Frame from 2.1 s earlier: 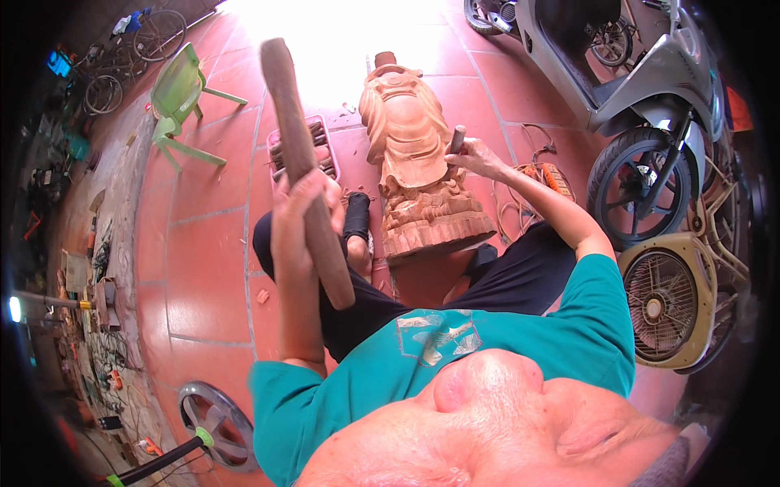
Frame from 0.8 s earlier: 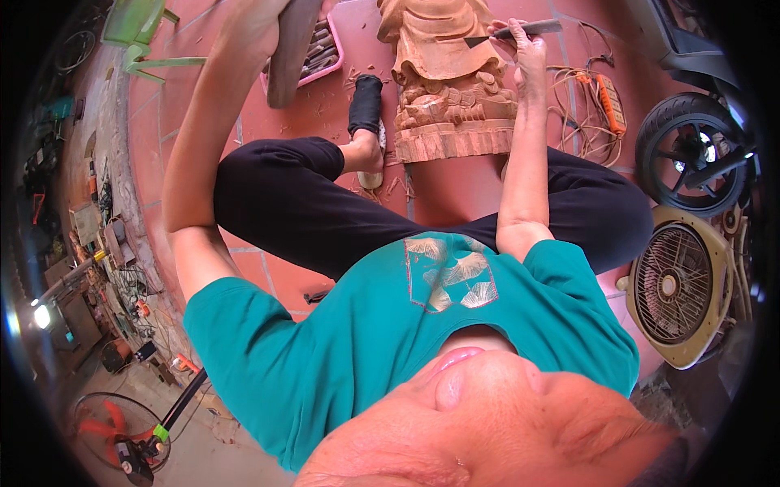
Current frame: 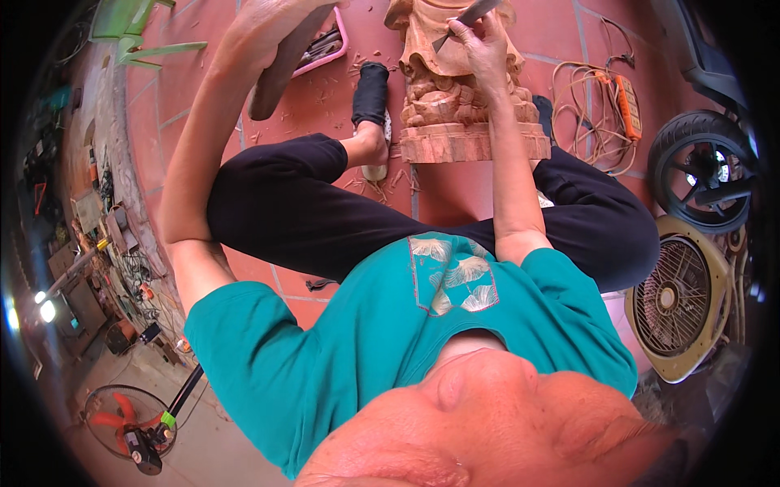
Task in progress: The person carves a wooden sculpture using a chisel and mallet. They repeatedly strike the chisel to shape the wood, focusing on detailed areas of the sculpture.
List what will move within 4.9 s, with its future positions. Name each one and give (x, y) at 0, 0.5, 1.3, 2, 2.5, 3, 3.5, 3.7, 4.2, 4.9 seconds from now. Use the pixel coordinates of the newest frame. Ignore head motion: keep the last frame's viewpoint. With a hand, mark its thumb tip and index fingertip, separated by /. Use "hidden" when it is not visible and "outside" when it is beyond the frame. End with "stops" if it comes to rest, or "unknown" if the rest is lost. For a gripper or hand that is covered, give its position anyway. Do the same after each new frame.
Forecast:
long wooden mallet: (296, 37) (315, 47) outside outside outside outside outside outside outside outside
dark-handled chisel: (467, 19) (453, 10) (450, 12) (454, 10) (453, 12) (452, 11) (451, 9) (445, 5) (446, 2) (451, 2)
right hand: (450, 19)/(456, 10) (438, 12)/(446, 8) (437, 11)/(446, 10) (438, 11)/(447, 10) (437, 12)/(448, 13) (438, 11)/(448, 11) (433, 7)/(447, 8) stops

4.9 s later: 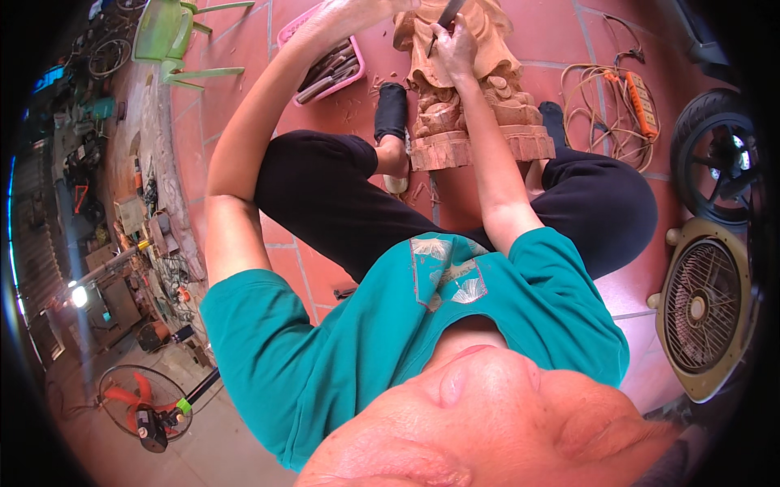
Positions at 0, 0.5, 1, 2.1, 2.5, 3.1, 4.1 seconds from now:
long wooden mallet: (371, 5) (363, 7) hidden (283, 58) (304, 102) (328, 98) (345, 101)
dark-handled chisel: (445, 19) (446, 26) (442, 23) (407, 19) (381, 30) (384, 45) (381, 49)
left hand: (402, 4)/outside (378, 13)/outside (383, 14)/outside (304, 34)/(300, 34) (323, 100)/(317, 95) (351, 95)/(328, 85) (366, 96)/(332, 77)
right hand: (429, 23)/(442, 23) (431, 26)/(444, 24) (430, 23)/(442, 22) (403, 35)/(404, 18) (393, 49)/(395, 40) (392, 57)/(387, 43) (393, 61)/(389, 45)

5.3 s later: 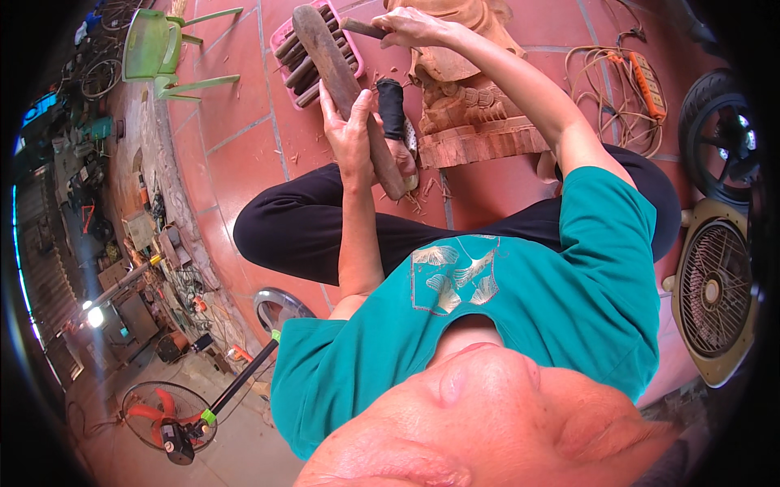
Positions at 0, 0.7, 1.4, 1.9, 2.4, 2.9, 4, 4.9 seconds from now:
left hand: (368, 91)/(334, 74) (369, 92)/(336, 75) (364, 86)/(344, 74) (356, 88)/(333, 77) (354, 87)/(332, 78) (353, 89)/(340, 81) (351, 87)/(339, 80) (352, 70)/(322, 63)

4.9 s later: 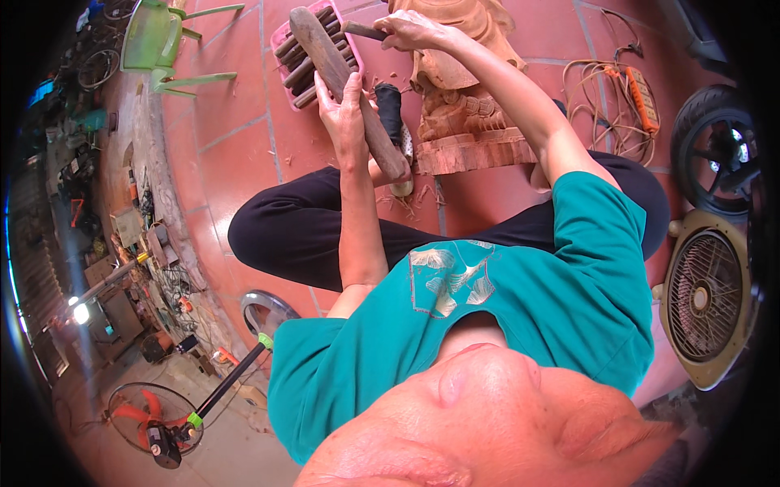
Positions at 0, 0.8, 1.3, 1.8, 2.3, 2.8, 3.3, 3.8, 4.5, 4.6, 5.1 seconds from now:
dark-handled chisel: (378, 34) (374, 40) (377, 39) (374, 42) (373, 44) (374, 44) (379, 28) (377, 35) (377, 38) (378, 34) (390, 10)
left hand: (356, 73)/(326, 64) (358, 74)/(329, 65) (359, 77)/(343, 68) (346, 77)/(326, 70) (345, 79)/(329, 74) (350, 79)/(342, 74) (335, 79)/(328, 74) (356, 75)/(330, 66) (361, 78)/(345, 70) (356, 78)/(345, 70) (360, 73)/(329, 61)
right hand: (383, 45)/(374, 29) (384, 50)/(375, 35) (384, 49)/(376, 34) (383, 51)/(378, 38) (383, 53)/(376, 40) (383, 53)/(376, 40) (385, 42)/(384, 32) (382, 45)/(381, 32) (384, 45)/(385, 34) (384, 43)/(385, 33) (393, 27)/(389, 13)

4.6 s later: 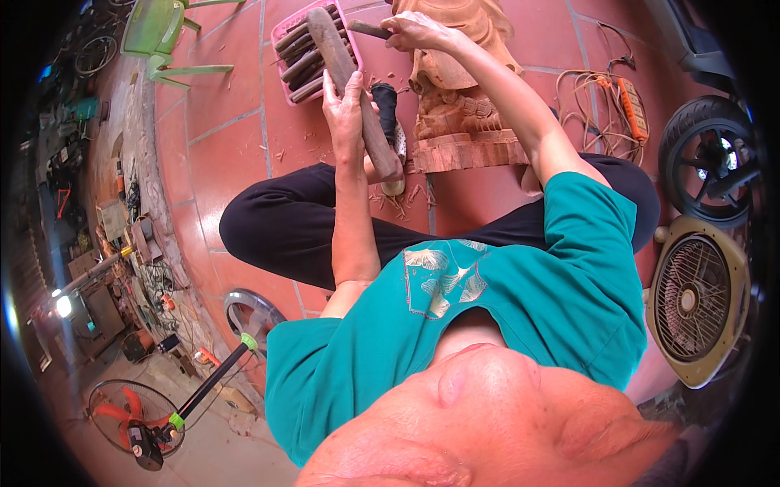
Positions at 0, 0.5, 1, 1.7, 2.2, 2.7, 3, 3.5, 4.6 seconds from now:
long wooden mallet: (349, 89) (350, 81) (338, 78) (359, 28) (360, 20) (375, 19) (369, 15) (366, 8) (327, 41)
dark-handled chisel: (381, 33) (394, 10) (418, 13) (430, 15) (441, 12) (435, 14) (440, 11) stops
left hand: (360, 72)/(347, 65) (365, 67)/(333, 55) (353, 55)/(334, 28) (383, 26)/outside (385, 21)/outside (400, 18)/outside (401, 4)/outside (398, 11)/outside (367, 3)/outside
right hand: (386, 42)/(388, 32) (396, 27)/(394, 13) (410, 22)/(413, 11) (418, 24)/(422, 11) (426, 20)/(430, 16) (421, 20)/(430, 14) (425, 19)/(431, 15) stops

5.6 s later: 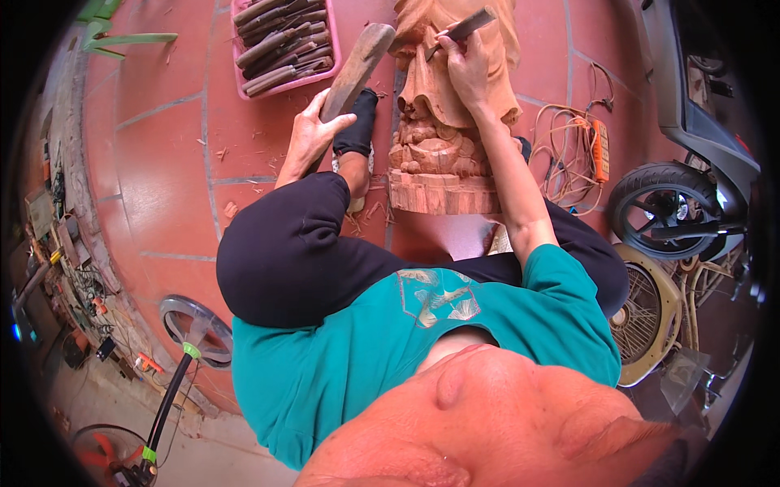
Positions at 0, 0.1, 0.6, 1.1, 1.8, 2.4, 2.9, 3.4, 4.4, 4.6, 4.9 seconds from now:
long wooden mallet: (340, 97) (345, 99) (342, 96) (349, 98) (349, 100) (348, 99) (336, 95) (306, 61) (313, 44) (306, 42) (305, 44)
dark-handled chisel: (459, 32) (457, 29) (460, 33) (461, 30) (461, 29) (462, 36) outside (403, 2) outside outside (397, 3)
left hand: (352, 117)/(337, 89) (356, 120)/(342, 94) (353, 118)/(337, 94) (356, 121)/(342, 97) (359, 120)/(342, 95) (357, 120)/(342, 96) (349, 110)/(334, 88) (326, 68)/(305, 40) (331, 37)/(309, 10) (325, 32)/(300, 6) (325, 31)/outside
right hand: (439, 36)/(446, 29) (438, 32)/(445, 26) (441, 36)/(447, 29) (443, 34)/(447, 27) (440, 25)/(447, 22) (437, 28)/(439, 30) (421, 5)/outside (405, 6)/outside (407, 7)/outside (402, 1)/outside (400, 7)/outside

